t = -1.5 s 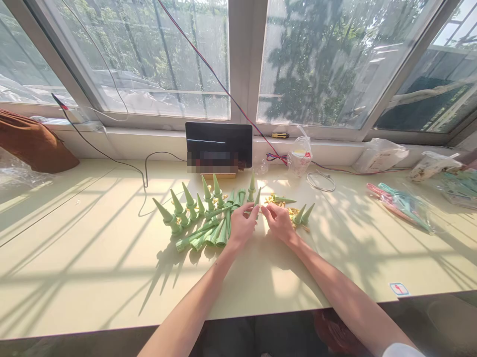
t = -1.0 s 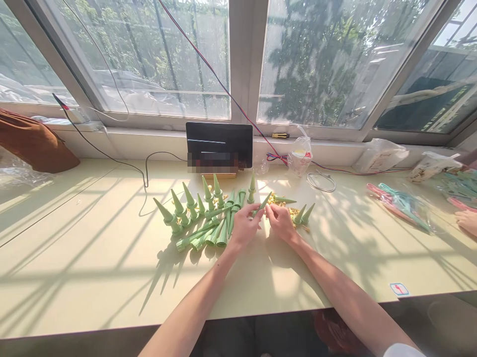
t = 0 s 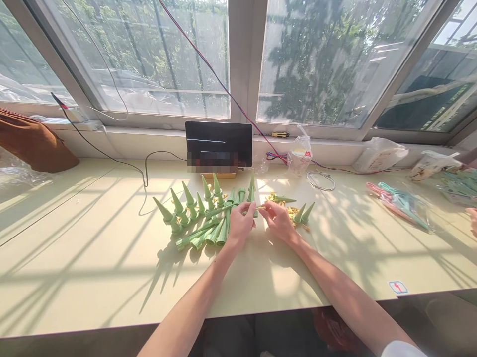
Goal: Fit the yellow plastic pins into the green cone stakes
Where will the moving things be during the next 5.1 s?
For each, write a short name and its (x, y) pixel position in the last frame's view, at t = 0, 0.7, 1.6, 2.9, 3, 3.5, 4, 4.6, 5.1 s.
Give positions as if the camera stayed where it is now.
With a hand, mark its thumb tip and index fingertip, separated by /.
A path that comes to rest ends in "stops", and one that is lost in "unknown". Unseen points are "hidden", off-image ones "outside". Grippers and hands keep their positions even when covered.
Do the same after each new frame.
green cone stake: (251, 198) (258, 198) (257, 201) (262, 204) (261, 204) (254, 199) stops
left hand: (257, 202)/(258, 209) (261, 204)/(258, 201) (262, 208)/(259, 203) (264, 210)/(262, 205) (264, 211)/(263, 207) (260, 205)/(260, 210) stops
right hand: (260, 209)/(261, 214) (262, 208)/(268, 218) (263, 207)/(270, 218) (266, 204)/(270, 217) (266, 205)/(269, 217) (262, 207)/(259, 207) (261, 209)/(258, 207) (261, 208)/(260, 214) (261, 208)/(267, 217)

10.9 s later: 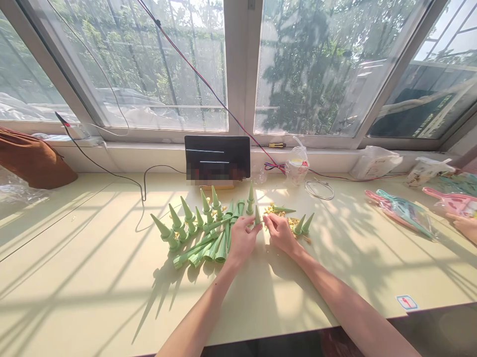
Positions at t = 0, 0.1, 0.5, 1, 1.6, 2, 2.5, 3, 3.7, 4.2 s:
left hand: (261, 224)/(261, 218) (261, 224)/(261, 218) (261, 224)/(261, 217) (261, 223)/(260, 219) (259, 222)/(260, 216) (260, 222)/(262, 217) (262, 220)/(258, 215) (257, 212)/(256, 227) stops
right hand: (265, 218)/(273, 229) (264, 217)/(272, 229) (265, 218)/(273, 229) (265, 217)/(274, 229) (265, 218)/(272, 230) (264, 218)/(273, 229) (264, 218)/(271, 230) (265, 216)/(268, 227) (262, 219)/(261, 225) (262, 219)/(259, 220)

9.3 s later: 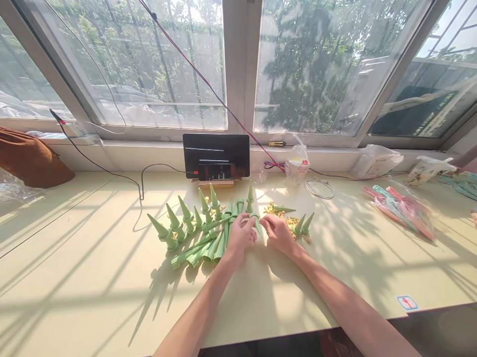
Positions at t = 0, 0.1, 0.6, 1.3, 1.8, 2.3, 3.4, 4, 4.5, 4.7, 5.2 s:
right hand: (262, 220)/(264, 230) (262, 220)/(263, 230) (262, 220)/(264, 230) (262, 220)/(264, 230) (263, 220)/(264, 230) (264, 218)/(267, 230) (258, 224)/(256, 218) (257, 225)/(256, 222) (258, 224)/(258, 225) (261, 220)/(262, 230) (265, 217)/(271, 230)

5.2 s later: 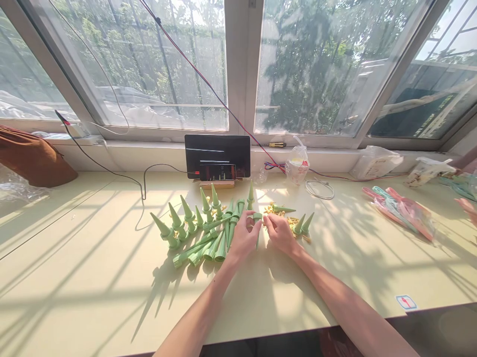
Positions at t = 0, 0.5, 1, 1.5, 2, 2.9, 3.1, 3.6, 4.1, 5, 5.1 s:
left hand: (262, 220)/(258, 215) (258, 217)/(254, 214) (256, 216)/(251, 214) (255, 217)/(252, 215) (256, 217)/(255, 214) (259, 216)/(257, 212) (255, 214)/(252, 212) (250, 212)/(251, 214) (253, 212)/(253, 215) (261, 220)/(260, 215) (262, 220)/(261, 215)
right hand: (265, 217)/(271, 230) (261, 220)/(259, 216) (259, 224)/(257, 220) (259, 224)/(257, 221) (262, 222)/(261, 230) (263, 218)/(265, 231) (261, 220)/(259, 225) (259, 223)/(256, 220) (260, 222)/(260, 226) (266, 217)/(271, 232) (266, 217)/(271, 232)

